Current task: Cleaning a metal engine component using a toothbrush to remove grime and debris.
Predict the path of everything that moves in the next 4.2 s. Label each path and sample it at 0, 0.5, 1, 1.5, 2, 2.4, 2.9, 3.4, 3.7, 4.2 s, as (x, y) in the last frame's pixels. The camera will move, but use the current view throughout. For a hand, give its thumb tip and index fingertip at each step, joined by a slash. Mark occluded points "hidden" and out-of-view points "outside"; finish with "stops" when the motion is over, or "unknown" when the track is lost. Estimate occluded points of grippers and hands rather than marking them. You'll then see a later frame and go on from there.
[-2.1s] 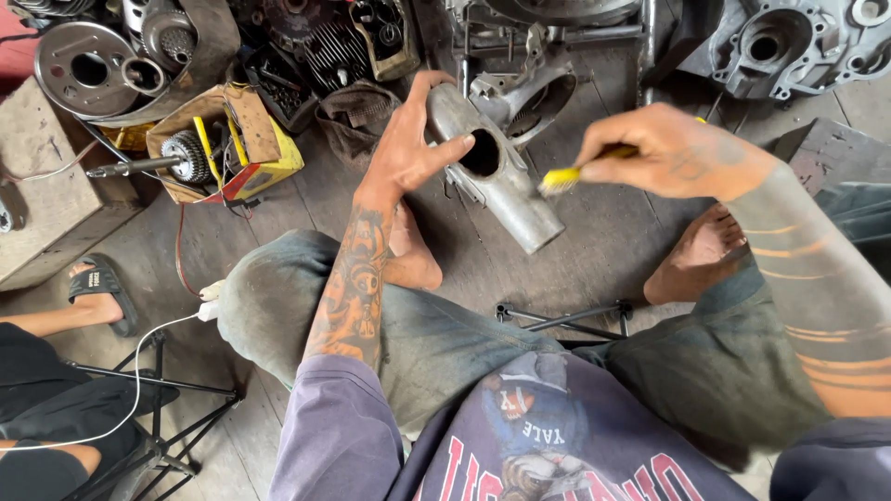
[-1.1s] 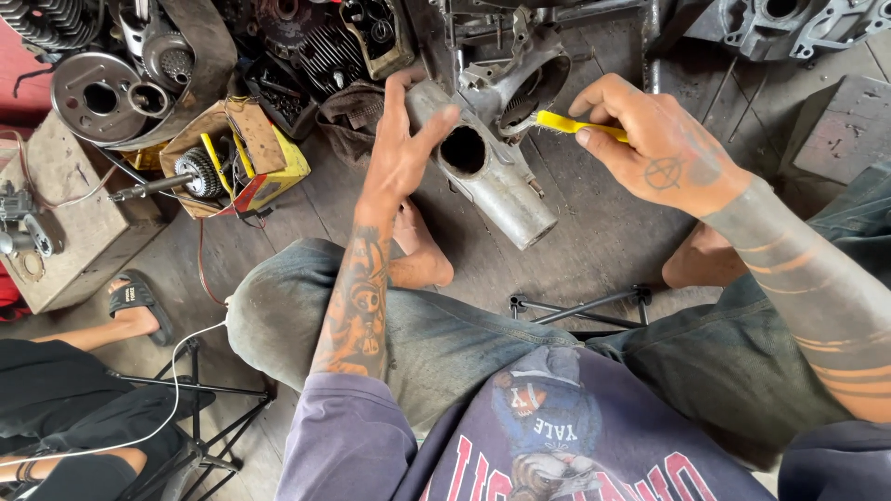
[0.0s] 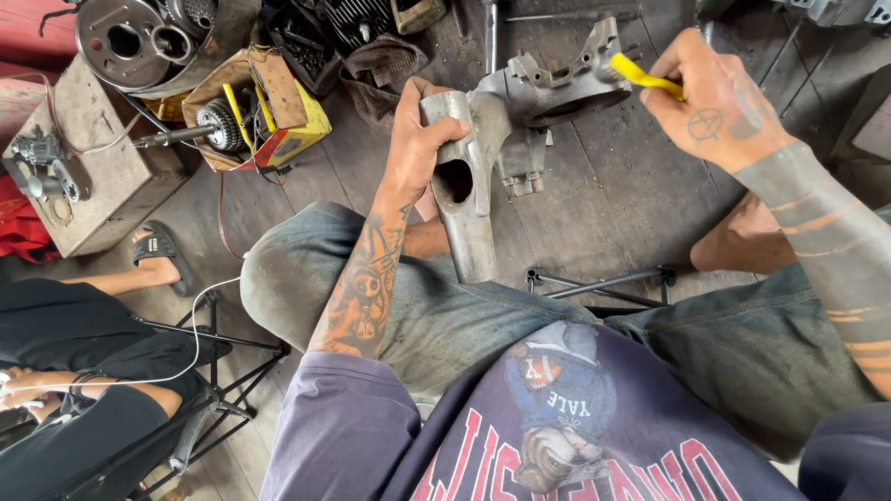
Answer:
gray metal engine casing with tubular arm: (483, 139) (488, 134) (488, 128) (484, 143) (501, 113) (517, 88) (581, 83) (642, 86) (688, 99) (731, 92)
yellow cleaning brush: (654, 81) (563, 131) (543, 73) (501, 100) (531, 55) (564, 27) (674, 16) (777, 15) (866, 29) (886, 26)
left hand: (458, 127)/(446, 107) (465, 106)/(450, 82) (475, 81)/(467, 50) (482, 30)/(491, 25) (485, 109)/(466, 47) (525, 132)/(504, 71) (549, 133)/(527, 58) (630, 98)/(614, 35) (718, 58)/(710, 0) (798, 24)/outside
right hand: (655, 95)/(672, 74) (555, 158)/(546, 139) (559, 84)/(542, 59) (493, 178)/(487, 60) (515, 139)/(519, 14) (539, 107)/outside (674, 19)/(679, 29) (744, 22)/(761, 38) (823, 29)/(859, 67) outside

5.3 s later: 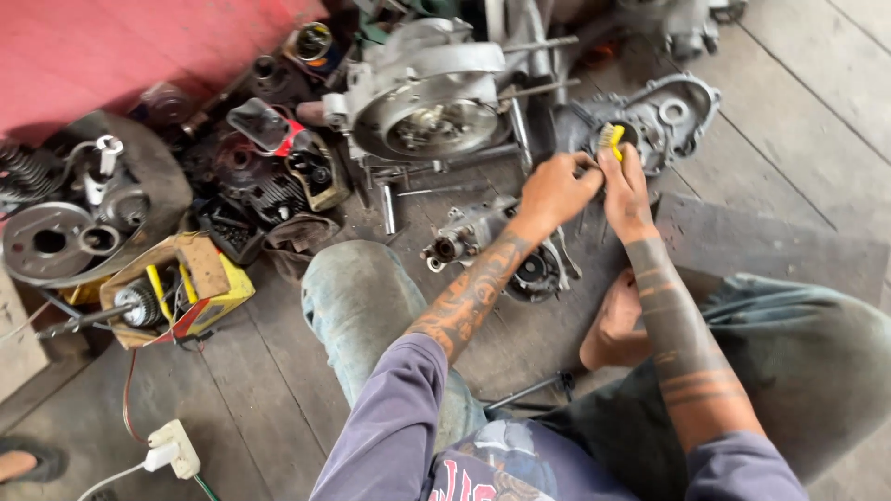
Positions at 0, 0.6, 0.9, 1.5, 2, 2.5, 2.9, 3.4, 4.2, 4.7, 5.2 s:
gray metal engine casing with tubular arm: (522, 244) (512, 207) (497, 220) (488, 234) (472, 254) (460, 265) (464, 263) (485, 261) (485, 270) (439, 262) (457, 273)
yellow cleaning brush: (615, 143) (593, 125) (581, 134) (561, 165) (538, 187) (495, 216) (492, 252) (485, 315) (590, 191) (522, 229) (532, 234)
left hand: (594, 176)/(598, 177) (495, 187)/(495, 168) (422, 250)/(392, 222) (435, 261)/(416, 233) (416, 283)/(395, 249) (412, 294)/(385, 265) (421, 300)/(395, 270) (470, 305)/(471, 231) (478, 247)/(481, 227) (439, 266)/(415, 224) (447, 273)/(434, 232)
right hand: (603, 147)/(601, 162) (559, 152)/(579, 142) (559, 161)/(575, 153) (527, 229)/(555, 174) (525, 233)/(541, 206) (492, 261)/(508, 225) (478, 283)/(485, 248) (477, 344)/(477, 312) (563, 214)/(592, 203) (616, 249)/(625, 248) (608, 250)/(616, 241)

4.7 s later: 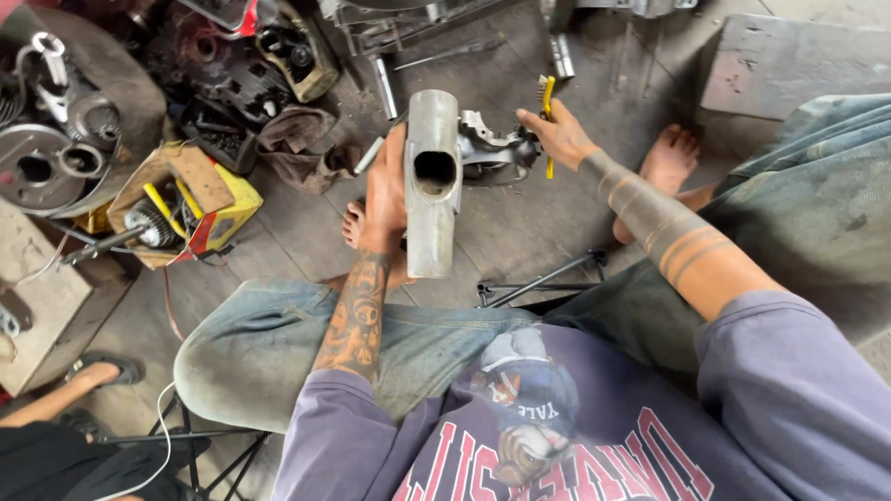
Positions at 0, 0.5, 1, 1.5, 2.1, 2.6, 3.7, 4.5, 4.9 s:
gray metal engine casing with tubular arm: (448, 167) (471, 177) (429, 192) (396, 199) (425, 187) (433, 179) (434, 169) (433, 163) (430, 160)
yellow cleaning brush: (548, 118) (561, 124) (549, 65) (512, 67) (552, 66) (545, 73) (526, 95) (516, 89) (509, 89)
left hand: (441, 171)/(411, 122) (451, 178)/(433, 130) (419, 219)/(376, 166) (335, 210)/(344, 179) (415, 184)/(395, 155) (423, 175)/(399, 151) (438, 180)/(417, 144) (437, 171)/(417, 138) (432, 162)/(412, 135)
right hand: (664, 132)/(676, 129) (655, 135)/(666, 122) (522, 108)/(544, 91) (489, 117)/(510, 96) (572, 79)/(574, 70) (524, 87)/(532, 82) (518, 113)/(518, 106) (510, 101)/(512, 104) (495, 108)/(508, 106)

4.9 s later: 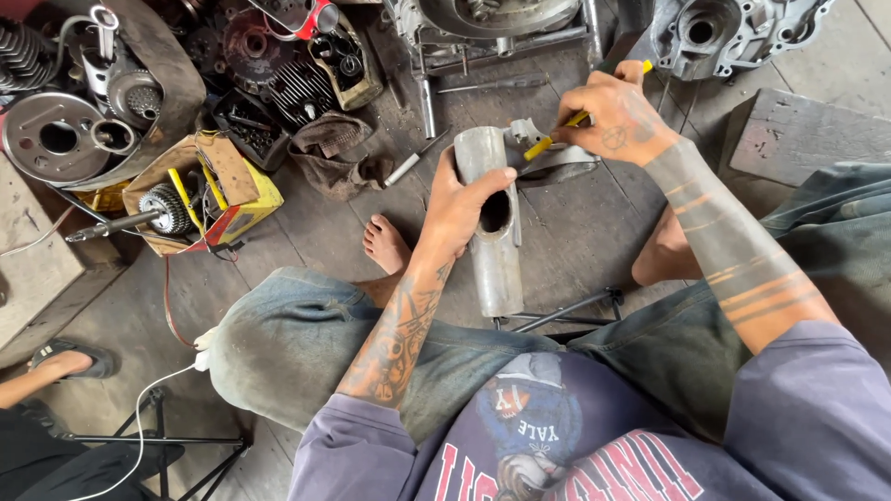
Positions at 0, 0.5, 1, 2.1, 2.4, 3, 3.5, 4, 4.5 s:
yellow cleaning brush: (574, 120) (617, 86) (581, 114) (615, 85) (586, 114) (582, 127) (589, 117) stops
left hand: (503, 176)/(477, 148) (485, 172)/(465, 144) (493, 178)/(471, 147) (506, 192)/(484, 149) (504, 191)/(487, 150) (496, 183)/(478, 146) (486, 183)/(470, 147) stops
right hand: (557, 135)/(569, 135) (597, 95)/(614, 93) (561, 134)/(569, 130) (595, 95)/(608, 94) (567, 126)/(583, 126) (569, 141)/(574, 140) (572, 130)/(582, 130) (569, 128)/(585, 130) (569, 125)/(590, 124)

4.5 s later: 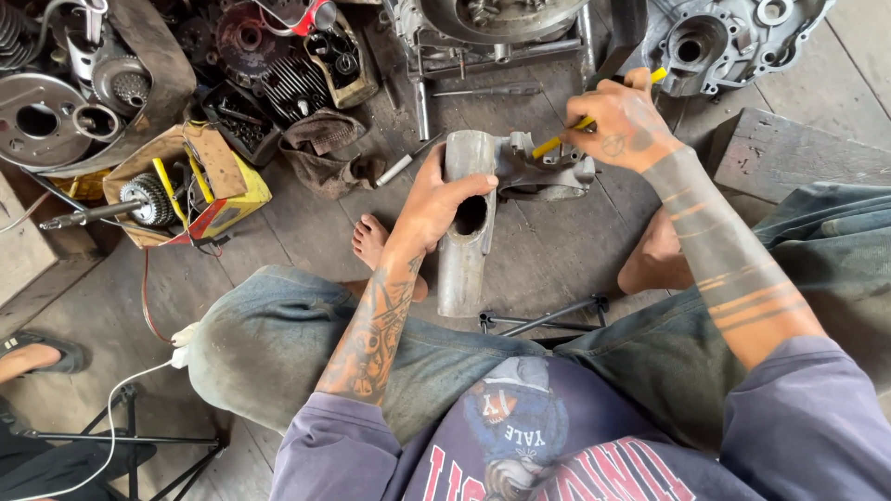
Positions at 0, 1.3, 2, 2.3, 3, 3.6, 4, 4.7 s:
yellow cleaning brush: (585, 121) (582, 126) (624, 101) (586, 116) (616, 96) (618, 90) (625, 93) (610, 100)
left hand: (484, 182)/(470, 148) (482, 179)/(470, 146) (472, 166)/(452, 143) (471, 166)/(453, 145) (472, 166)/(453, 145) (472, 164)/(455, 146) (463, 165)/(448, 147) (479, 167)/(460, 143)
right hand: (566, 135)/(586, 134) (560, 141)/(571, 141) (598, 109)/(607, 114) (566, 118)/(578, 124) (597, 97)/(608, 100) (600, 94)/(611, 96) (600, 89)/(614, 92) (592, 99)/(605, 103)

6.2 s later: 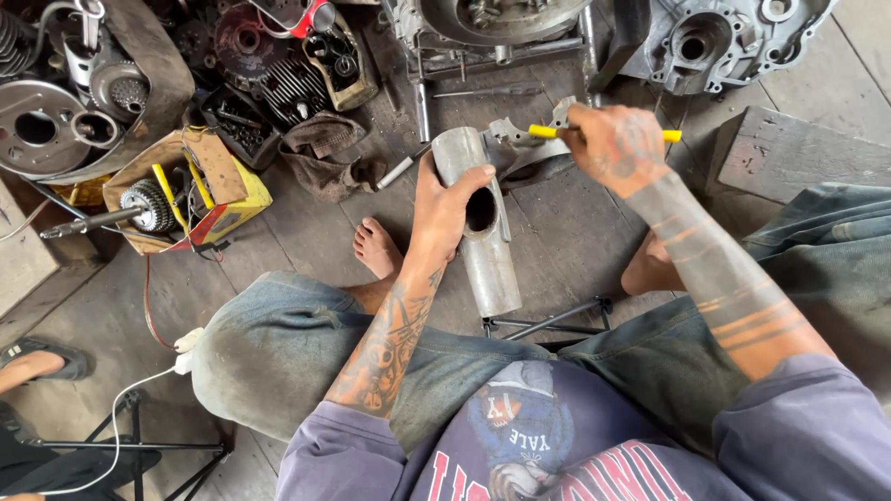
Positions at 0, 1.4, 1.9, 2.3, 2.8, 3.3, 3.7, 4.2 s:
yellow cleaning brush: (592, 134) (611, 114) (641, 88) (623, 110) (642, 95) (618, 104) (625, 108) (618, 111)
right hand: (572, 133)/(580, 129) (589, 124)/(603, 126) (608, 97)/(629, 102) (602, 125)/(621, 125) (616, 104)/(628, 105) (598, 118)/(609, 110) (605, 119)/(616, 119) (600, 121)/(613, 120)

